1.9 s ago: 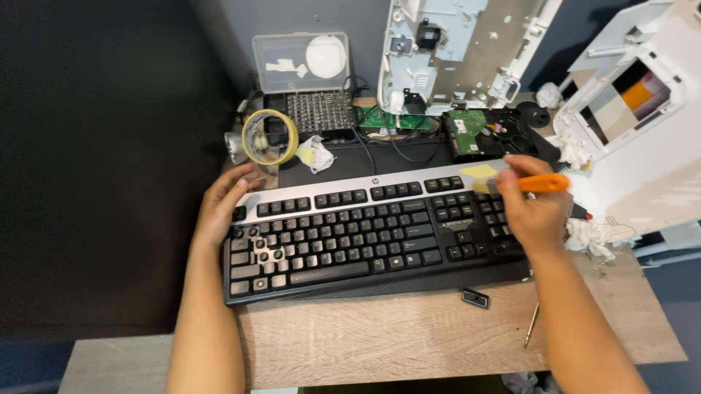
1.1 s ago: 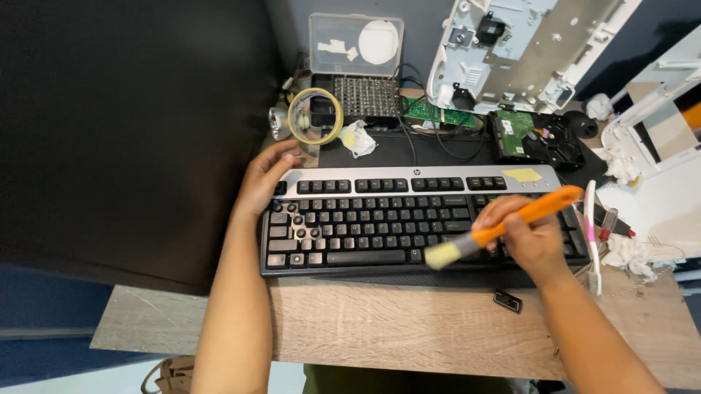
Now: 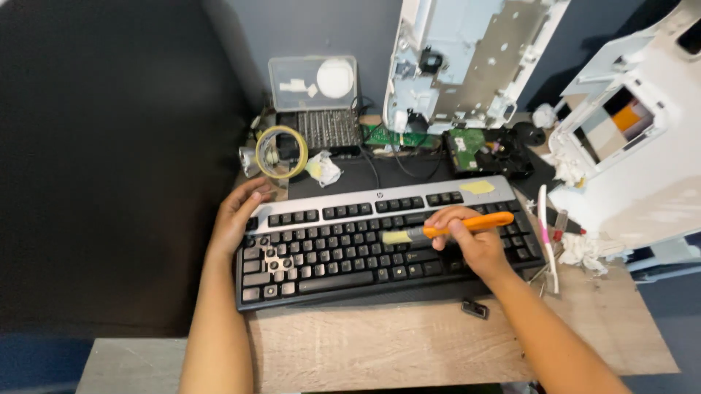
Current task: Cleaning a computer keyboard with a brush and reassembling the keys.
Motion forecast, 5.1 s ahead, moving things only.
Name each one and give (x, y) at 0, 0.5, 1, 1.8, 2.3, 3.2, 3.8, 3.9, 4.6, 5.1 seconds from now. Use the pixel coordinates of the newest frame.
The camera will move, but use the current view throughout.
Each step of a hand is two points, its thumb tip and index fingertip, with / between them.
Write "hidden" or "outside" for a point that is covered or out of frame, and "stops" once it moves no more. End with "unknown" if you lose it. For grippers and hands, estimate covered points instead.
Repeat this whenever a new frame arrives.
orange-handled brush: (449, 228) (455, 223) (458, 220) (389, 208) (303, 212) (339, 189) (338, 189) (331, 207) (488, 194) (507, 185)
left hand: (259, 192)/(264, 178) (258, 191)/(262, 176) (258, 192)/(263, 178) (235, 186)/(264, 178) (237, 184)/(265, 178) (237, 183)/(266, 178) (238, 183)/(265, 177) (239, 183)/(265, 177) (240, 187)/(260, 180) (297, 265)/(282, 230)
right hand: (447, 220)/(435, 228) (459, 216)/(443, 227) (461, 212)/(445, 224) (384, 208)/(374, 205) (293, 215)/(290, 213) (330, 190)/(328, 191) (325, 189)/(324, 188) (321, 206)/(320, 206) (484, 184)/(481, 189) (509, 186)/(501, 179)

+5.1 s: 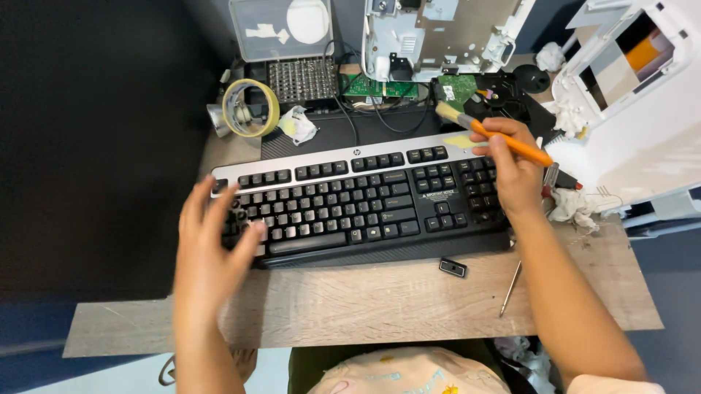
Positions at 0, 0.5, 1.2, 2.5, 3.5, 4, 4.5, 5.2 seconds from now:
orange-handled brush: (493, 134) (478, 144) (472, 155) (465, 158) (464, 157) (463, 157) (462, 158) (454, 160)
black keycap: (452, 268) (386, 258) (280, 242) (226, 239) (232, 229) (249, 227) (255, 225) (347, 254)
left hand: (261, 224)/(244, 189) (452, 284)/(458, 276) (275, 256)/(275, 242) (210, 244)/(210, 232) (229, 241)/(212, 202) (248, 235)/(250, 214) (254, 233)/(255, 217) (340, 264)/(341, 237)
right hand: (495, 135)/(486, 127) (478, 147)/(470, 140) (469, 154)/(462, 150) (462, 158)/(456, 153) (460, 157)/(455, 153) (460, 157)/(454, 153) (459, 158)/(453, 153) (450, 166)/(444, 155)

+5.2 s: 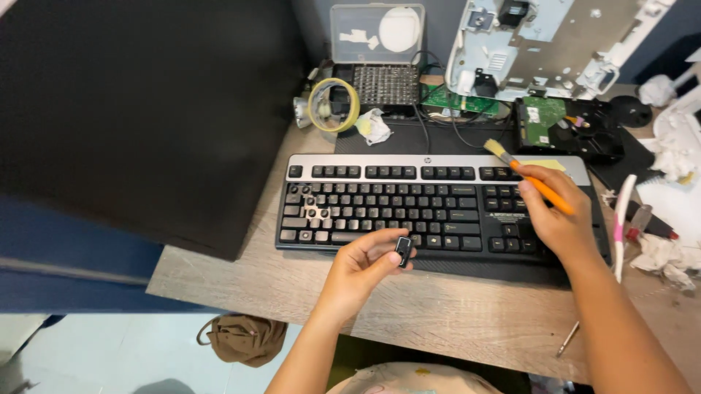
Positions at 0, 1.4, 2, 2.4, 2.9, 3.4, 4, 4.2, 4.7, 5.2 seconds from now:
orange-handled brush: (530, 177) (528, 178) (527, 179) (528, 177) (528, 179) (526, 179) (527, 178) (526, 178) (580, 163) (510, 197)
black keycap: (403, 251) (316, 207) (287, 184) (301, 192) (305, 205) (304, 198) (339, 214) (389, 230) (435, 288) (434, 284)
left hand: (398, 257)/(403, 232) (302, 216)/(311, 206) (276, 195)/(279, 180) (289, 199)/(294, 186) (293, 205)/(292, 196) (293, 206)/(292, 205) (334, 223)/(336, 210) (384, 238)/(384, 230) (429, 298)/(434, 293) (429, 291)/(434, 284)
right hand: (525, 183)/(520, 171) (521, 186)/(515, 172) (518, 185)/(514, 173) (519, 185)/(514, 173) (519, 186)/(514, 174) (519, 187)/(514, 174) (519, 186)/(514, 173) (519, 185)/(515, 171) (575, 187)/(572, 149) (543, 221)/(555, 173)

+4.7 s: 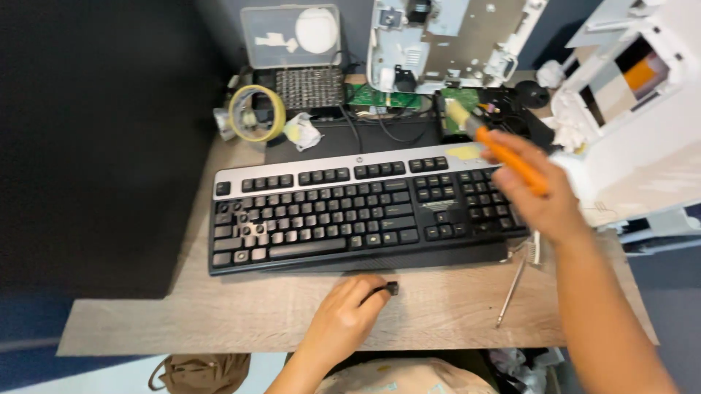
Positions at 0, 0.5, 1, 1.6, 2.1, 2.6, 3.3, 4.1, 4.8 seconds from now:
orange-handled brush: (498, 150) (446, 189) stops
long screwdriver with red and clear handle: (547, 209) (547, 209) hidden hidden (568, 205) (589, 213) (506, 222) (462, 200) (569, 138)
white and pink toothbrush: (537, 247) (537, 247) (537, 247) (532, 203) (520, 190) stops
left hand: (380, 301)/(385, 295) (380, 294)/(384, 286) (382, 297)/(384, 287) (383, 300)/(384, 292) (382, 300)/(384, 293) (381, 300)/(383, 293) (317, 199)/(310, 173) (352, 206)/(341, 171) (350, 207)/(343, 169)
right hand: (494, 175)/(487, 139) (473, 209)/(478, 162) (550, 212)/(543, 194) (541, 201)/(534, 195) (586, 180)/(568, 168) (639, 195)/(611, 183) (580, 232)/(525, 214) (469, 217)/(436, 205) (566, 148)/(561, 134)

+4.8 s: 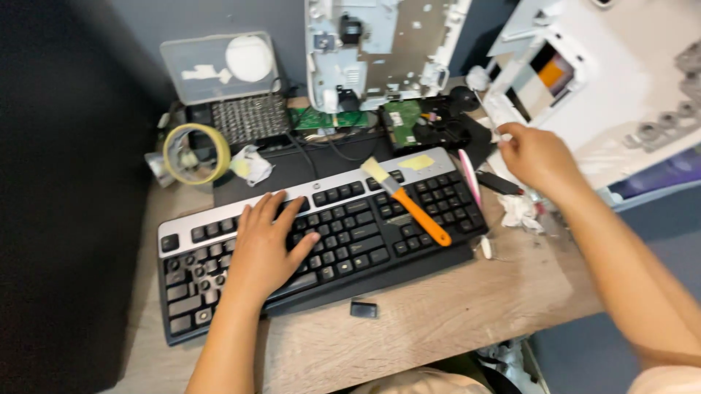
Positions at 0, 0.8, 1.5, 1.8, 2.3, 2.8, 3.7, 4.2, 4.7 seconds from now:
long screwdriver with red and clear handle: (506, 137) (492, 211) stops
thin metal pry tool: hidden hidden (479, 271) (478, 269) (428, 268) (354, 266) (347, 277) (343, 283) (355, 302)
left hand: (315, 237)/(301, 199) (313, 238)/(298, 200) (311, 239)/(296, 201) (313, 240)/(297, 201) (312, 238)/(297, 201) (324, 250)/(302, 206) (328, 272)/(310, 216) (327, 271)/(311, 217) (328, 294)/(327, 265)
right hand: (504, 145)/(498, 133) (500, 247)/(498, 245) (493, 263)/(485, 264) (486, 277)/(479, 272) (484, 291)/(465, 295) (390, 259)/(370, 255) (361, 268)/(358, 270) (368, 272)/(347, 269) (368, 274)/(343, 269)

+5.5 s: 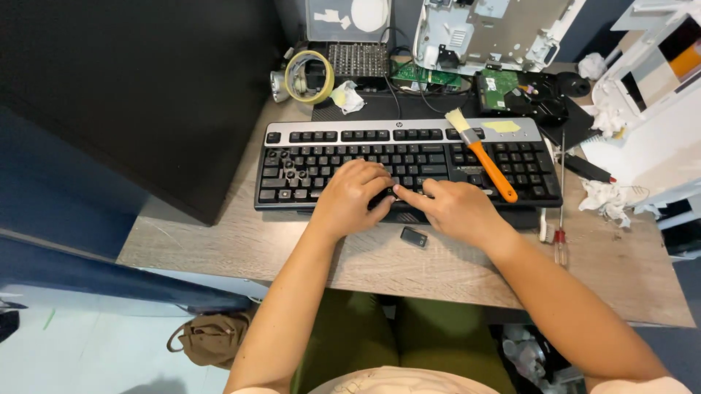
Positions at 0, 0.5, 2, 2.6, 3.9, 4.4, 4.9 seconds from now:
thin metal pry tool: (416, 196) (425, 195) (433, 190) (421, 193) stops

